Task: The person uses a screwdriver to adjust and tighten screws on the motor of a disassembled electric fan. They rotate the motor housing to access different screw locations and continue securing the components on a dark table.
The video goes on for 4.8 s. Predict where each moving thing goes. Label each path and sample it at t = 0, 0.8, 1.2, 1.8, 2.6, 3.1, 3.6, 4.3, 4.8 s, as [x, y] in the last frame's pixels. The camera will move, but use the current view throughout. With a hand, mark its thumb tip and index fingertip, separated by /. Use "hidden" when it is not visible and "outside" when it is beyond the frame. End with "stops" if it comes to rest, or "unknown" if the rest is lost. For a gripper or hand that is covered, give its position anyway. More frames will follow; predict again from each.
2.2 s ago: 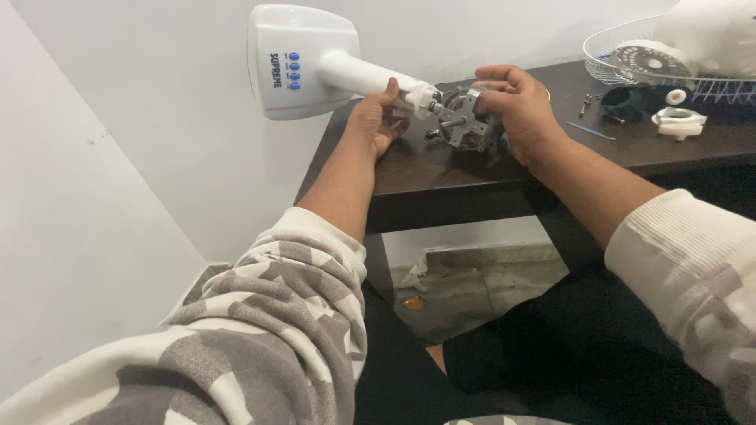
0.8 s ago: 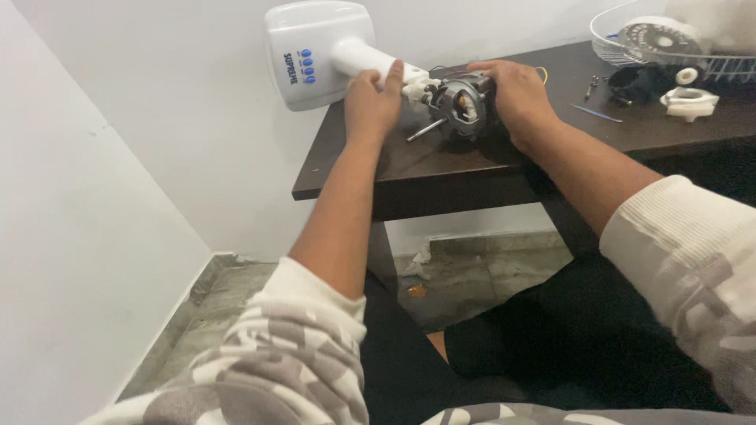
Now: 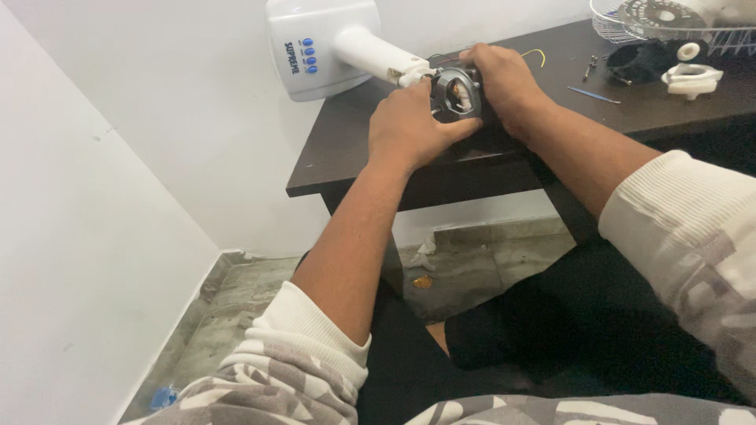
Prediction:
left hand: [477, 127]/[432, 99] [428, 156]/[407, 97] [441, 160]/[401, 97] [436, 157]/[410, 105] [435, 158]/[413, 111] [441, 167]/[411, 103] [457, 147]/[414, 101] [463, 130]/[403, 101] [462, 114]/[397, 97]
right hand: [471, 53]/[460, 65] [432, 122]/[420, 87] [437, 132]/[420, 92] [438, 133]/[423, 90] [438, 134]/[424, 80] [441, 130]/[425, 83] [442, 112]/[424, 83] [445, 87]/[431, 83] [451, 70]/[427, 85]

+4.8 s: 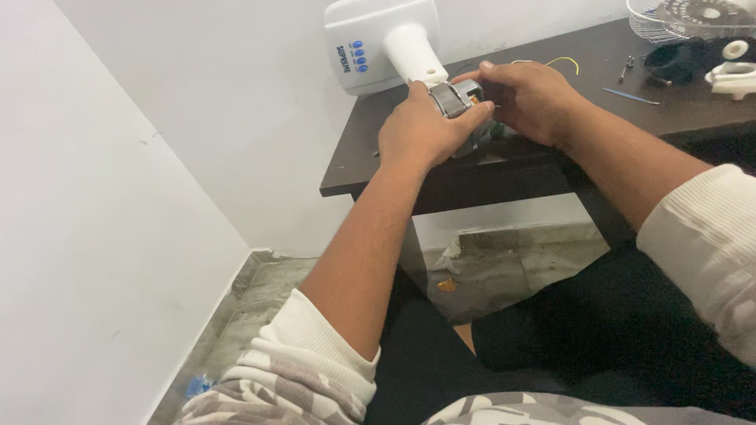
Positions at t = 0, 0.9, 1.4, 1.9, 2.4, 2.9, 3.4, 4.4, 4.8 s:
white fan stand with attached metal motor: [413, 57] [418, 55] [431, 71] [409, 43] [399, 55] [370, 77] [371, 99] [370, 95] [369, 90]
green-handled screwdriver: hidden hidden hidden [522, 114] [522, 114] [522, 114] [526, 87] [534, 30] [531, 21]
left hand: [491, 112]/[425, 97] [489, 111]/[430, 95] [447, 112]/[473, 62] [481, 56]/[490, 86] [517, 33]/[512, 75] [509, 8]/[504, 63] [501, 4]/[497, 69] [490, 26]/[499, 52] [469, 7]/[487, 12]
right hand: [481, 68]/[456, 84] [485, 78]/[480, 81] [491, 81]/[487, 79] [527, 60]/[522, 53] [528, 60]/[518, 61] [539, 50]/[521, 56] [534, 108]/[527, 91] [503, 46]/[502, 55] [484, 95]/[505, 46]

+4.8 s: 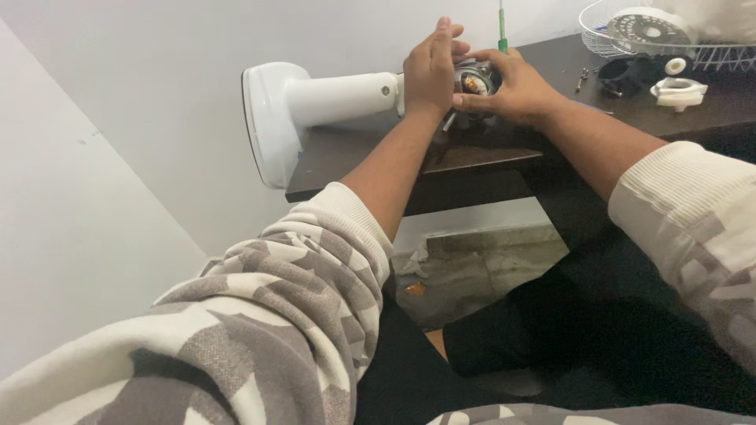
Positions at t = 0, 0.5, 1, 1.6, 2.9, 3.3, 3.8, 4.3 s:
white fan stand with attached metal motor: [348, 97] [360, 93] [354, 95] [336, 72] [335, 88] [334, 95] [341, 95] [343, 96]
green-handled screwdriver: [502, 38] [504, 39] [501, 42] [511, 39] [525, 46] [533, 39] stops
bolt with white wing knob: hidden hidden hidden hidden [396, 113] [390, 105] [403, 97] [405, 96]
left hand: [443, 22]/[460, 29] [334, 85]/[323, 99] [351, 91]/[359, 103] [371, 58]/[361, 71] [378, 83]/[362, 80] [371, 73]/[368, 83] [379, 86]/[373, 87] [379, 86]/[372, 89]
right hand: [457, 104]/[476, 60] [454, 103]/[479, 60] [454, 104]/[480, 63] [467, 96]/[478, 66] [478, 78]/[485, 75] [472, 78]/[497, 64] [480, 70]/[499, 54] [489, 58]/[505, 52]

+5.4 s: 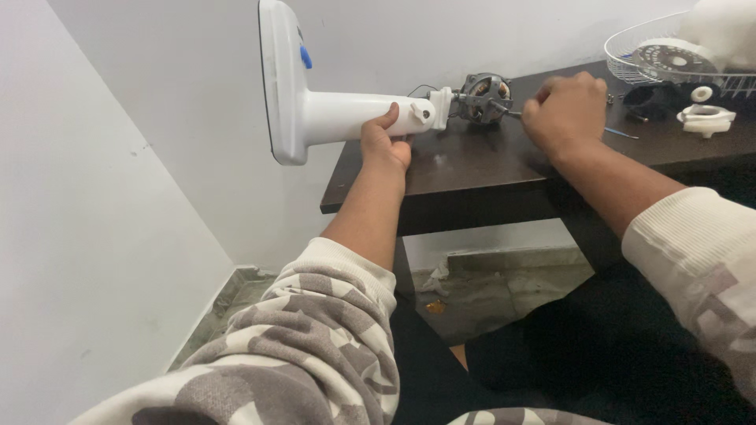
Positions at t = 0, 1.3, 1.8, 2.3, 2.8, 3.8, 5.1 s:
green-handled screwdriver: [516, 114] [544, 122] stops
bolt with white wing knob: [418, 113] [428, 114] [429, 114] [429, 117] [432, 117] [437, 122] [438, 124]
left hand: [395, 106]/[384, 106] [409, 108]/[399, 107] [408, 107]/[396, 106] [410, 110]/[393, 103] stops
right hand: [530, 101]/[540, 102] [430, 102]/[429, 111] [430, 101]/[426, 112] [429, 121]/[439, 116] [449, 101]/[443, 135] [454, 111]/[444, 108] [428, 123]/[448, 123]

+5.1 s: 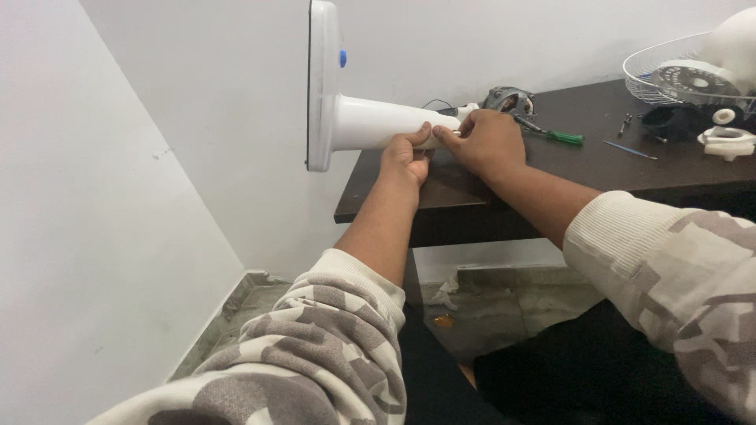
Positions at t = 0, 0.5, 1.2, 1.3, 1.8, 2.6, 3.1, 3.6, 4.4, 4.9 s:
bolt with white wing knob: [452, 135] [448, 136] [452, 132] [448, 134] [446, 135] [445, 125] stops
right hand: [443, 134]/[463, 134] [457, 122]/[466, 127] [444, 127]/[453, 120] [441, 136]/[454, 138] [449, 139]/[446, 134] [465, 122]/[465, 108] [438, 150]/[426, 136] [451, 134]/[459, 105] [452, 133]/[447, 121] [457, 122]/[456, 113]

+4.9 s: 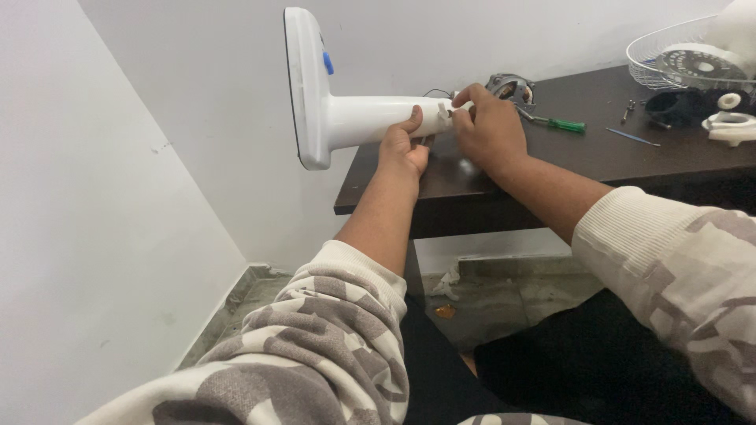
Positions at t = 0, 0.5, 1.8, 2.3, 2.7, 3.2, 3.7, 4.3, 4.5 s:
green-handled screwdriver: [560, 124] [560, 124] [560, 124] [560, 124] [560, 124] [536, 118] [560, 90] [563, 64] [519, 73]
bolt with white wing knob: [444, 112] [443, 119] hidden hidden hidden hidden hidden [617, 100] [617, 100]
left hand: [417, 108]/[405, 109] [418, 109]/[407, 108] [419, 107]/[405, 109] [415, 109]/[405, 110] [417, 106]/[407, 109] [405, 104]/[405, 110] [408, 112]/[402, 112] [417, 118]/[407, 111] [428, 112]/[421, 108]
right hand: [456, 114]/[455, 104] [456, 118]/[443, 109] [579, 59]/[583, 54] [580, 108]/[585, 98] [551, 89]/[550, 83] [549, 116]/[557, 120] [563, 83]/[565, 96] [539, 66]/[546, 65] [508, 71]/[511, 71]

